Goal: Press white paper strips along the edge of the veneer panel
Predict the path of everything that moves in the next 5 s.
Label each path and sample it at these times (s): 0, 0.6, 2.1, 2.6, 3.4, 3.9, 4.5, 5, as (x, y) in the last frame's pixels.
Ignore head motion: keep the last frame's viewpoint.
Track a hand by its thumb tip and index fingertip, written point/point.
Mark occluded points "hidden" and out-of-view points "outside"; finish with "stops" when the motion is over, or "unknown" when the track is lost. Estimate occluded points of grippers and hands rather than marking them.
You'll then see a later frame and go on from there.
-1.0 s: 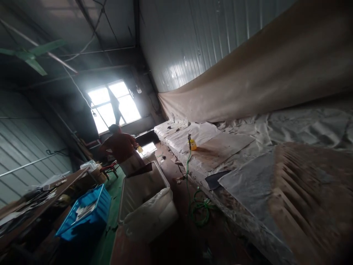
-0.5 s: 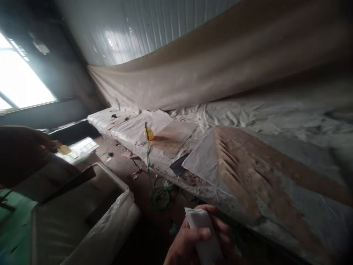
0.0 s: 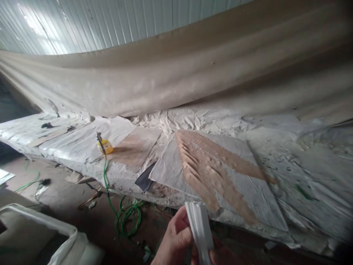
stack of long white paper strips: (200, 232) (196, 187) (159, 163) (157, 164) (152, 163) (149, 161) (162, 164) (160, 166)
stack of white paper strips: hidden hidden hidden hidden hidden (150, 178) (138, 157) (138, 157)
left hand: (192, 232)/(200, 210) (190, 182)/(194, 175) (154, 154)/(163, 155) (152, 154)/(161, 158) (149, 159)/(152, 159) (147, 156)/(150, 158) (138, 145)/(134, 142) (160, 159)/(170, 160)
right hand: (211, 255)/(198, 255) (196, 198)/(188, 197) (158, 171)/(158, 173) (155, 170)/(155, 174) (153, 171)/(160, 160) (148, 170)/(151, 173) (158, 161)/(156, 169) (157, 169)/(155, 178)

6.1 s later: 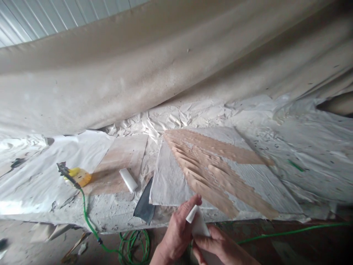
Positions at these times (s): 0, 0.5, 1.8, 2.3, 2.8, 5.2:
stack of long white paper strips: (199, 224) (198, 224) (164, 205) (178, 217) (177, 211) (180, 227)
left hand: (196, 214)/(197, 197) (200, 219)/(201, 201) (150, 182)/(155, 179) (176, 205)/(181, 191) (182, 215)/(190, 196) (176, 208)/(183, 202)
right hand: (195, 235)/(199, 260) (193, 230)/(195, 243) (179, 243)/(177, 255) (184, 228)/(175, 206) (178, 227)/(176, 229) (178, 224)/(177, 236)

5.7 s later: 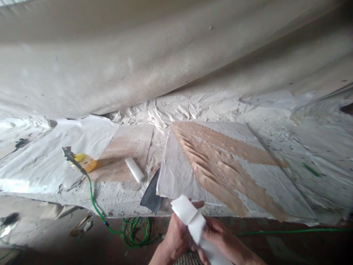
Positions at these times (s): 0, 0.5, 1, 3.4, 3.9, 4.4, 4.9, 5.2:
stack of long white paper strips: (197, 230) (194, 217) hidden (166, 157) (173, 164) (175, 173) (178, 180) (180, 181)
left hand: (195, 212)/(199, 205) (183, 193)/(187, 188) (171, 201)/(189, 198) (161, 145)/(165, 146) (163, 148)/(165, 152) (165, 158)/(165, 161) (166, 161)/(166, 165) (166, 163)/(165, 166)
right hand: (196, 224)/(192, 232) (206, 233)/(206, 246) unknown

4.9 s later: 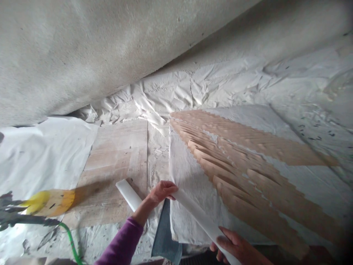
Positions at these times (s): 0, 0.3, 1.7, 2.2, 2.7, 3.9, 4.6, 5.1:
stack of long white paper strips: (202, 220) (204, 219) (192, 172) (188, 161) stops
left hand: (178, 190)/(177, 192) (177, 188)/(176, 193) (177, 145)/(176, 138) (174, 139)/(175, 132) (174, 139)/(178, 131) (174, 158)/(177, 154) (184, 162)/(189, 157) (184, 166)/(189, 160)
right hand: (216, 237)/(212, 243) (214, 236)/(211, 240) (192, 173)/(189, 178) (188, 162)/(189, 159) unknown

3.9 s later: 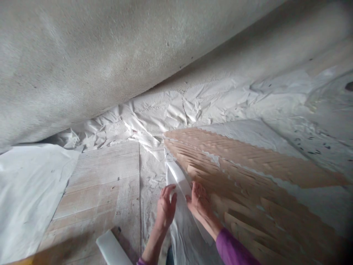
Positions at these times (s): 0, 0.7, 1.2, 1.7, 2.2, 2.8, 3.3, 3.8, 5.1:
stack of long white paper strips: (188, 195) (187, 195) (188, 197) (191, 200) (191, 200) (191, 198) (187, 193) (189, 197) (184, 186)
left hand: (173, 192)/(175, 186) (185, 199)/(190, 191) (185, 203)/(190, 194) (184, 203)/(189, 194) (184, 203)/(189, 195) (185, 203)/(190, 195) (191, 205)/(194, 193) (166, 212)/(168, 203) (172, 167)/(170, 163)
right hand: (190, 196)/(192, 184) (191, 195)/(187, 194) (196, 198)/(187, 188) (186, 181)/(185, 179) (185, 181)/(186, 180) (183, 180)/(186, 181) (190, 189)/(184, 191) (191, 189)/(186, 187) (191, 203)/(183, 202)

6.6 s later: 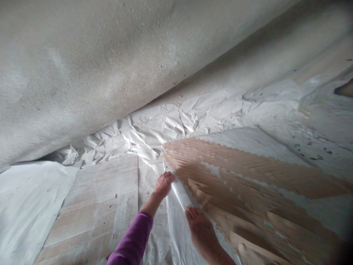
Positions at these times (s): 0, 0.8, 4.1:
stack of long white paper strips: (185, 203) (187, 208) (191, 234)
left hand: (171, 180)/(174, 181) (174, 187)/(187, 183) outside

